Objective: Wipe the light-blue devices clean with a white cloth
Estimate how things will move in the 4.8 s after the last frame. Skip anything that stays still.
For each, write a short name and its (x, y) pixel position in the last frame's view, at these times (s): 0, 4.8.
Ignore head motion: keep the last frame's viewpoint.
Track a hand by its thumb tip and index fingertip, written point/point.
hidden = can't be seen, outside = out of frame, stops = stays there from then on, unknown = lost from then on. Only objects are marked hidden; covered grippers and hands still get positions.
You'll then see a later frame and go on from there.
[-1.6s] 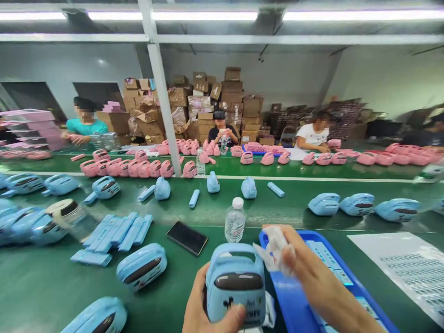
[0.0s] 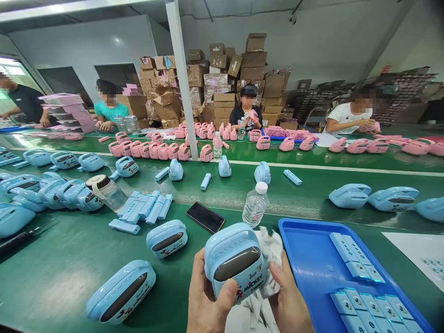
light-blue speaker with handle: (236, 262) (289, 168)
light-blue speaker with handle: (350, 195) (292, 258)
left hand: (231, 268)/(217, 246) (302, 282)/(268, 231)

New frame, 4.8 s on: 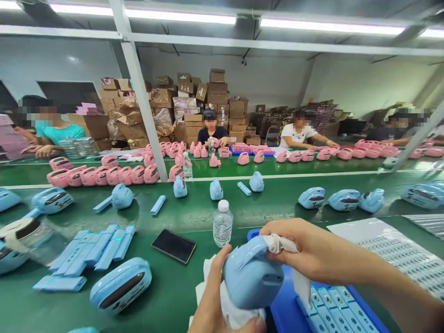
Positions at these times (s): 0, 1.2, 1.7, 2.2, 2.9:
light-blue speaker with handle: (253, 273) hidden (171, 301) (171, 287) (185, 285)
white cloth: (286, 259) hidden (204, 284) (189, 296) (207, 310)

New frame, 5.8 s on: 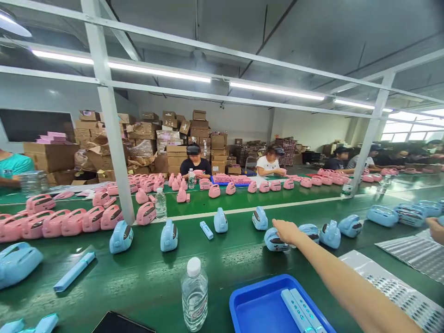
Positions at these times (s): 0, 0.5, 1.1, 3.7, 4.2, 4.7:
light-blue speaker with handle: (276, 240) outside outside outside outside outside
right hand: (271, 233)/(273, 228) outside outside outside outside outside

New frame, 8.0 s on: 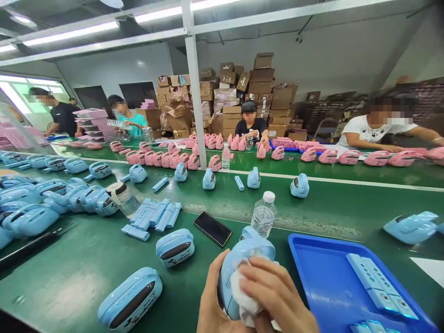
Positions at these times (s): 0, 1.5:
light-blue speaker with handle: (243, 275) (233, 296)
white cloth: (244, 294) (260, 284)
left hand: (260, 291)/(234, 253) (204, 282)/(225, 258)
right hand: (266, 285)/(259, 270) (254, 261)/(237, 253)

